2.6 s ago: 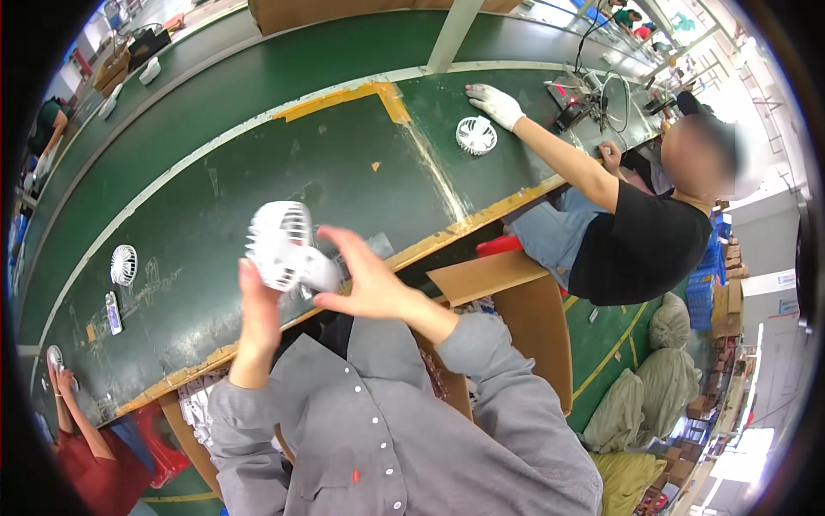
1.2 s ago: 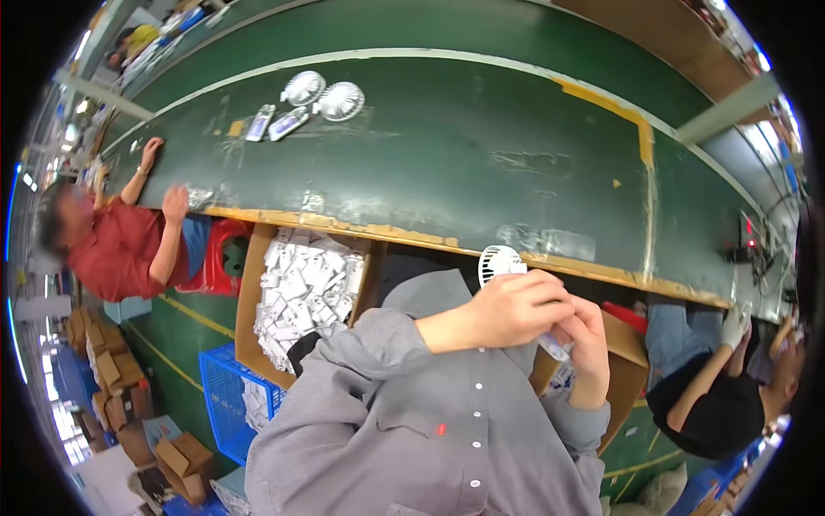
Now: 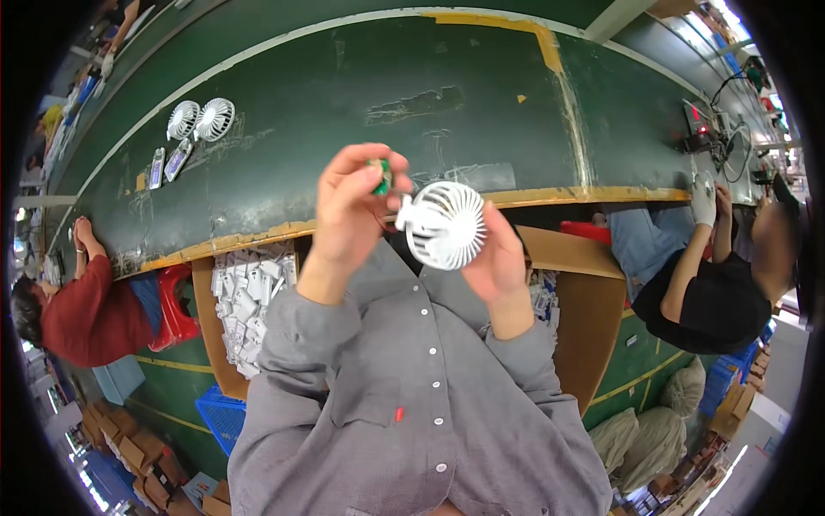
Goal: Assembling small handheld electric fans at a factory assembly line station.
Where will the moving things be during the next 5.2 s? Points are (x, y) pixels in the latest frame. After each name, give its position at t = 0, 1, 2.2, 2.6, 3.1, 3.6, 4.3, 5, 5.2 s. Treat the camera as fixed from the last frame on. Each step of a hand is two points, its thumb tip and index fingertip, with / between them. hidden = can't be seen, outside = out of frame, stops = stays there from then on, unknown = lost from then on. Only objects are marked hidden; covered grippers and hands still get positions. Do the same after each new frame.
white round fan head: (446, 226) (622, 127) (651, 127) (651, 127) (651, 127) hidden hidden hidden hidden
white round fan head: (215, 119) (291, 101) (321, 166) (355, 161) hidden hidden hidden (296, 280) (339, 285)
white fan handle with battery: (178, 159) (225, 133) (461, 216) (490, 210) (494, 265) (452, 293) (474, 314) (521, 289) (526, 286)
left hand: (367, 171)/(377, 147) (306, 121)/(268, 87) (270, 203)/(332, 139) (366, 187)/(329, 149) (444, 244)/(447, 216) (435, 261)/(442, 247) (456, 295)/(462, 287) (356, 224)/(347, 214) (392, 224)/(382, 209)
right hand: (493, 205)/(457, 192) (613, 132)/(616, 130) (481, 185)/(432, 174) (523, 184)/(465, 161) (537, 205)/(501, 250) (454, 253)/(443, 263) (487, 279)/(484, 294) (552, 323)/(560, 306) (506, 294)/(531, 257)

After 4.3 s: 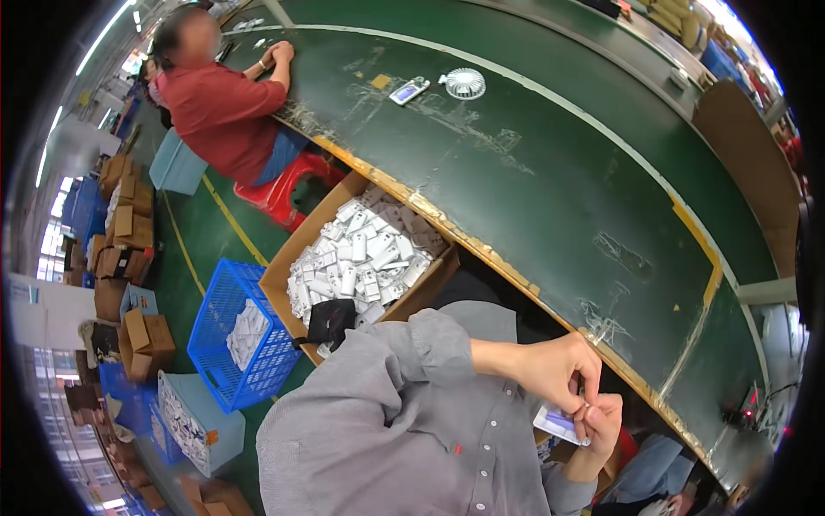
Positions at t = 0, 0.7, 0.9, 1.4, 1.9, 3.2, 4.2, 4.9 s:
white round fan head: hidden (550, 325) (575, 355) (621, 371) (662, 354) (726, 390) stops
white round fan head: (464, 84) (464, 84) (464, 84) (464, 84) (464, 84) (675, 276) (610, 347) (596, 397)
white fan handle with battery: (409, 90) (409, 90) (409, 90) (409, 90) (409, 90) (580, 348) (534, 395) (480, 396)
left hand: (577, 405)/(585, 403) (592, 321)/(596, 313) (608, 341)/(615, 330) (625, 292)/(635, 280) (497, 104)/(487, 71) (646, 217)/(663, 239) (576, 380)/(591, 380) (555, 401)/(564, 403)
right hand: (593, 409)/(575, 416) (546, 470)/(560, 463) (557, 425)/(590, 415) (609, 364)/(588, 323) (669, 376)/(674, 361) (630, 337)/(642, 313) (575, 382)/(564, 387) (557, 407)/(542, 412)

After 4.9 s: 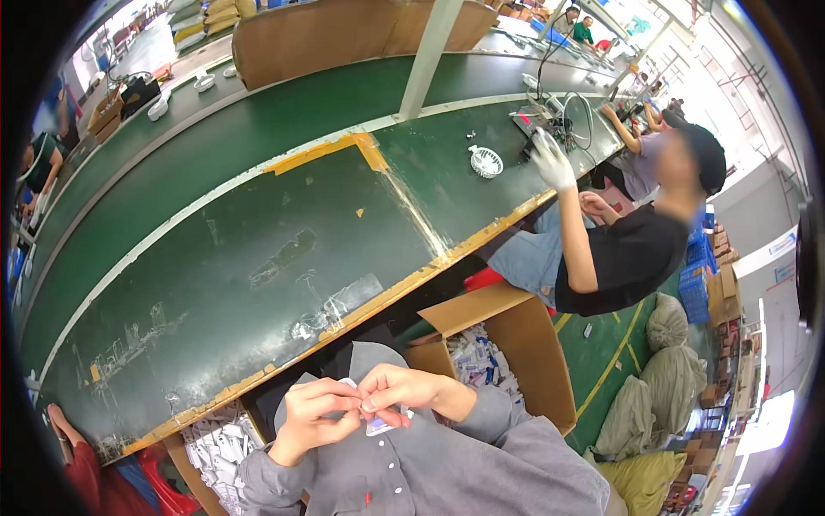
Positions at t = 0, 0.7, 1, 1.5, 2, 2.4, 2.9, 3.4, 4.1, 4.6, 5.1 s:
white round fan head: (348, 386) (396, 407) (365, 399) (371, 384) (365, 348) (383, 323) (457, 203) (497, 149) stops
white fan handle with battery: (385, 421) (423, 410) (438, 405) hidden hidden hidden hidden hidden hidden hidden hidden
white round fan head: hidden hidden hidden hidden hidden hidden hidden hidden hidden (61, 361) (149, 266)
left hand: (357, 406)/(357, 403) (395, 420)/(393, 413) (321, 392)/(315, 384) (312, 354)/(306, 344) (312, 339)/(302, 306) (335, 317)/(343, 305) (215, 270)/(208, 257) (170, 279)/(155, 273) (171, 282)/(157, 275) (170, 281)/(155, 274) (170, 284)/(162, 277)
right hand: (365, 405)/(369, 416) (404, 419)/(406, 431) (443, 385)/(441, 397) (424, 351)/(394, 354) (398, 341)/(382, 317) (419, 310)/(398, 288) (457, 210)/(458, 193) (399, 205)/(406, 183) (391, 202)/(400, 184) (409, 255)/(412, 239) (405, 267)/(404, 256)

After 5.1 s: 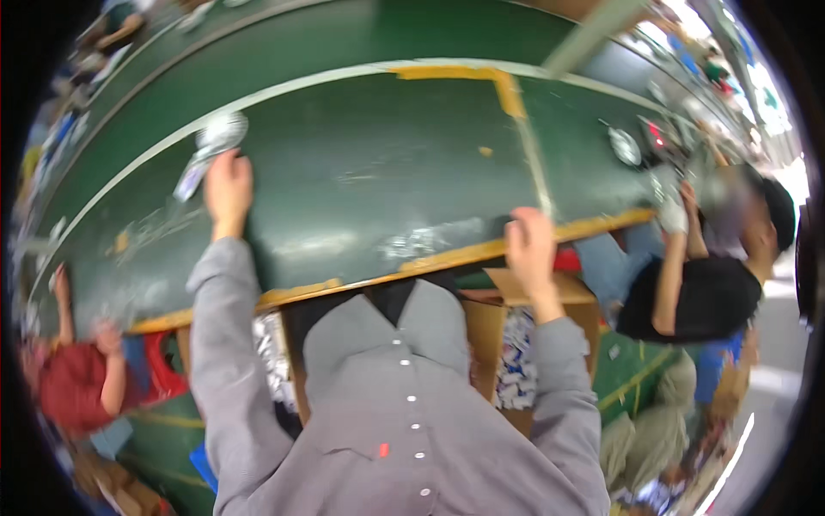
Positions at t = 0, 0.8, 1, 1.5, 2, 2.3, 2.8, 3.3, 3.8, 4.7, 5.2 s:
white round fan head: (223, 133) (250, 146) (251, 198) (260, 300) (285, 330) (309, 355) (374, 415) (355, 343) (362, 315) (571, 207) (571, 195)
white fan handle with battery: (192, 177) (298, 179) (331, 201) (368, 224) (411, 252) (452, 259) (488, 307) (502, 364) hidden hidden hidden
left hand: (243, 158)/(235, 148) (310, 153)/(286, 152) (338, 166)/(316, 174) (385, 175)/(365, 186) (436, 207)/(397, 208) (430, 232)/(440, 188) (450, 261)/(475, 242) (467, 319)/(466, 319) (454, 325)/(458, 315) (359, 295)/(324, 247) (409, 105)/(404, 73)
right hand: (515, 226)/(519, 215) (511, 165)/(520, 152) (506, 162)/(513, 150) (386, 202)/(386, 178) (422, 192)/(413, 185) (452, 192)/(437, 189) (473, 244)/(470, 259) (485, 317)/(491, 330) (530, 368)/(544, 358) (588, 223)/(570, 205) (572, 219)/(573, 208)

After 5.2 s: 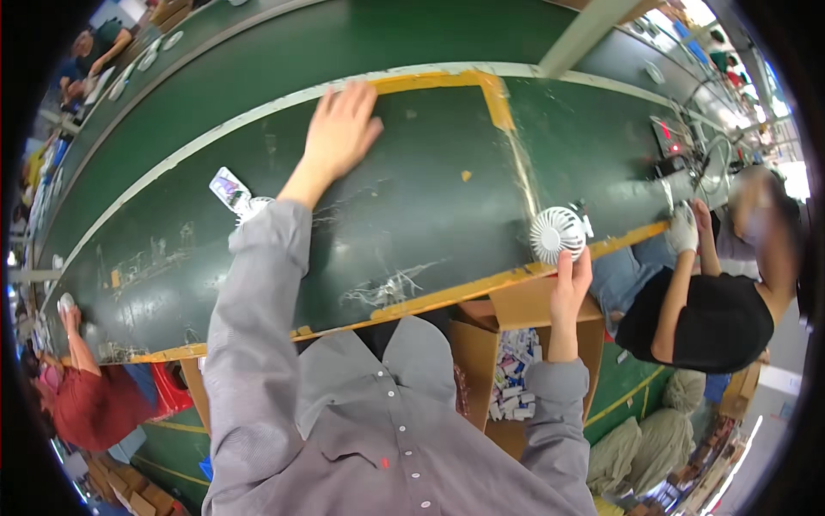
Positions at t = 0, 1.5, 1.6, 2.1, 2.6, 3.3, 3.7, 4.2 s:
white round fan head: (558, 235) (618, 173) (618, 173) (618, 173) (618, 173) hidden hidden hidden
white round fan head: (256, 210) (307, 271) (319, 280) (282, 315) hidden hidden hidden hidden
white fan handle with battery: (229, 190) (347, 301) (382, 296) (407, 355) (402, 421) (411, 423) (413, 436) (431, 455)
left hand: (374, 128)/(365, 91) (300, 278)/(320, 219) (264, 284)/(332, 231) (257, 311)/(292, 272) (406, 384)/(409, 376) (407, 387)/(402, 376) (397, 403)/(398, 398) (414, 420)/(414, 416)
right hand: (565, 249)/(567, 235) (394, 282)/(413, 204) (363, 306)/(372, 246) (412, 331)/(407, 298) (452, 362)/(440, 347) (418, 372)/(428, 386) (413, 397)/(412, 407) (427, 420)/(425, 431)

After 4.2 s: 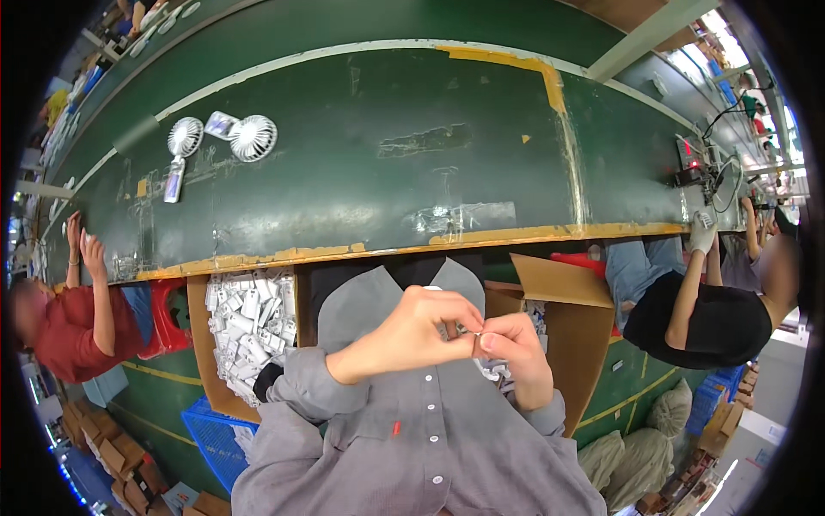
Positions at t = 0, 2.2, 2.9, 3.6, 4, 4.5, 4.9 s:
white round fan head: hidden (590, 266) (625, 167) (645, 164) stops
white round fan head: (254, 138) (254, 138) (377, 153) (421, 224) (404, 237) (377, 226) (460, 256)
white fan handle with battery: (223, 125) (223, 125) (410, 138) (467, 250) (476, 264) (513, 274) (550, 295)
left hand: (471, 338)/(472, 332) (341, 150)/(338, 113) (374, 146)/(381, 129) (395, 174)/(448, 199) (378, 198)/(430, 210) (357, 207)/(406, 200) (459, 271)/(460, 211)
right hand: (482, 340)/(475, 357) (579, 257)/(552, 244) (628, 180)/(625, 178) (476, 263)/(486, 230) (480, 295)/(478, 272) (517, 284)/(501, 243) (591, 303)/(547, 270)

